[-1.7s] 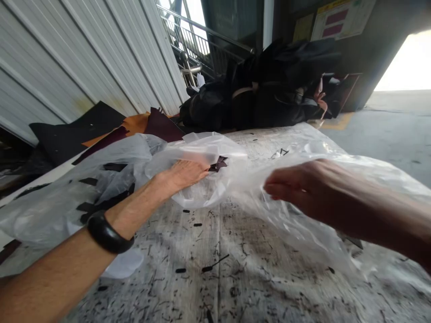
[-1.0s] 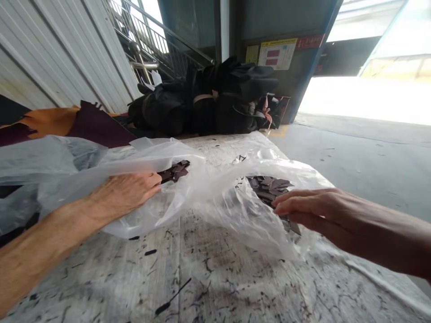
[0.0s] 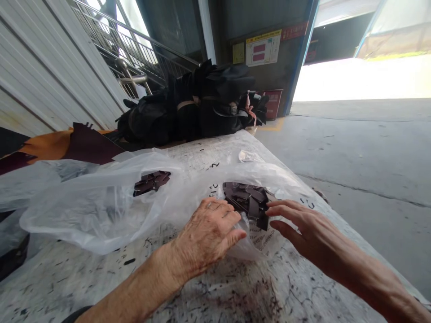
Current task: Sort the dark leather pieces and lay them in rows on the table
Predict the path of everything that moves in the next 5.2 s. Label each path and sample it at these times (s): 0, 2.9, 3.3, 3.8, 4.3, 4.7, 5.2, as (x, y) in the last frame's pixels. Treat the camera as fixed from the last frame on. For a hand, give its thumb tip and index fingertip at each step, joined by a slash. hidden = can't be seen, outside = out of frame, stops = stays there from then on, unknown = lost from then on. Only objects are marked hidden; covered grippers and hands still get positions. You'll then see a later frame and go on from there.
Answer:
clear plastic bag of leather pieces: (108, 205) (51, 295) (124, 250) (130, 251) (122, 267) (134, 261) (129, 262)
left hand: (246, 231)/(243, 225) outside/(38, 277) (132, 223)/(136, 198) (120, 213)/(130, 200) (107, 224)/(115, 206) stops
right hand: (274, 221)/(265, 218) (108, 254)/(78, 278) (128, 251)/(128, 252) (142, 253)/(138, 232) (139, 279)/(129, 287) (135, 252)/(141, 233) (135, 279)/(116, 271)

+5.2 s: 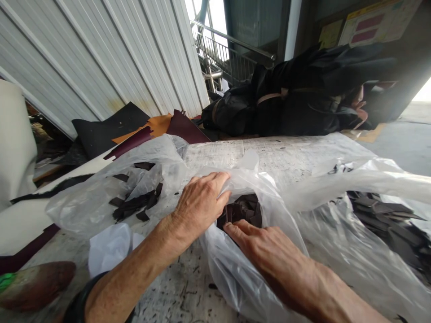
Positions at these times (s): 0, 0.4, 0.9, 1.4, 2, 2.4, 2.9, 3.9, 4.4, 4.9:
clear plastic bag of leather pieces: (246, 233) (249, 234) (245, 240) (243, 240) (239, 229) (238, 224) (241, 227) (241, 230) (247, 229) (215, 195)
left hand: (226, 190)/(230, 179) (232, 200)/(232, 189) (239, 210)/(233, 190) (221, 196)/(232, 186) (219, 188)/(225, 177) (222, 190)/(225, 178) (220, 191)/(227, 178) (219, 180)/(225, 164) (227, 179)/(231, 170) unknown
right hand: (249, 251)/(228, 235) (254, 255)/(238, 254) (250, 236)/(247, 239) (256, 217)/(252, 224) (238, 198)/(241, 201) (246, 192)/(241, 192) (249, 194)/(243, 195) (249, 222)/(234, 224) (254, 230)/(244, 232) (278, 246)/(273, 256)

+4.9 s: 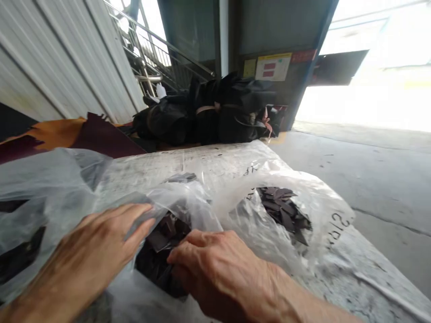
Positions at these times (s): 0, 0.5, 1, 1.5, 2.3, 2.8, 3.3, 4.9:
clear plastic bag with black writing: (283, 215) (283, 215) (283, 215) (283, 215) (291, 216) stops
handful of dark leather pieces: hidden hidden (287, 217) (287, 213) (291, 213) (297, 213) (207, 231) (176, 237)
right hand: (192, 273)/(190, 286) (323, 232)/(308, 214) (311, 237)/(295, 207) (304, 220)/(294, 214) (319, 210)/(306, 208) (326, 212)/(306, 204) (309, 260)/(289, 242) (335, 230)/(321, 233)

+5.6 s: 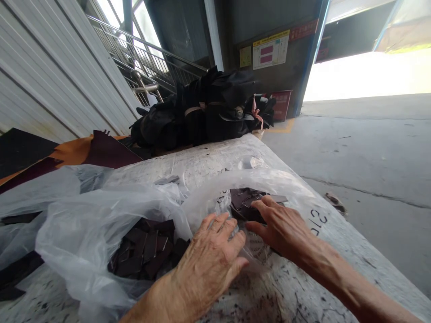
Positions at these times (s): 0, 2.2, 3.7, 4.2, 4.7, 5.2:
small dark leather rectangle: hidden hidden (309, 268) (328, 298) stops
small stack of dark leather rectangles: hidden (254, 320) outside outside outside outside
left hand: (247, 262)/(247, 239) (198, 322)/(225, 285) (254, 311)/(259, 300) outside/(252, 312) outside/(266, 312) (263, 289)/(269, 285)
right hand: (252, 221)/(253, 211) (245, 299)/(234, 294) (315, 265)/(306, 255) outside outside (295, 257)/(291, 246)

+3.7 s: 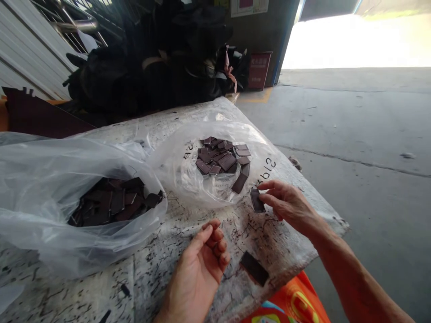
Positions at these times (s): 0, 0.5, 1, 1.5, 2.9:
small dark leather rectangle: (257, 200) (266, 217) stops
small stack of dark leather rectangles: (255, 268) (254, 266) (244, 267) (223, 234) (190, 251)
left hand: (212, 231)/(215, 224) (208, 240)/(210, 231) (213, 239)/(220, 230) (220, 218)/(224, 213) (203, 216)/(210, 225)
right hand: (259, 195)/(255, 192) (263, 268)/(263, 264) (249, 271)/(255, 279) (244, 191)/(243, 185) (217, 176)/(208, 176)

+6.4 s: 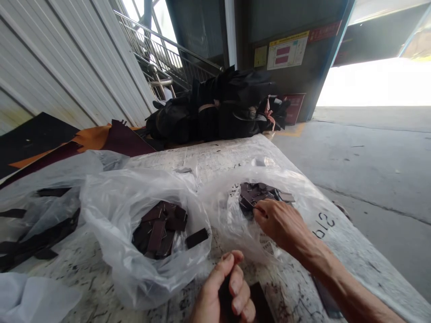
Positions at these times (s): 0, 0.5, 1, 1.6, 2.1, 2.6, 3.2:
small stack of dark leather rectangles: (226, 294) (244, 266) (242, 272) (246, 268) (246, 271) (247, 267) (241, 265)
left hand: (233, 252)/(241, 259) (240, 240)/(238, 234) (239, 243)/(239, 238) (241, 243)/(241, 238) (241, 248)/(241, 241) (241, 247)/(241, 239) (236, 241)/(244, 238)
right hand: (259, 210)/(261, 223) (260, 222)/(269, 243) (255, 196)/(257, 206) (265, 196)/(263, 196) unknown

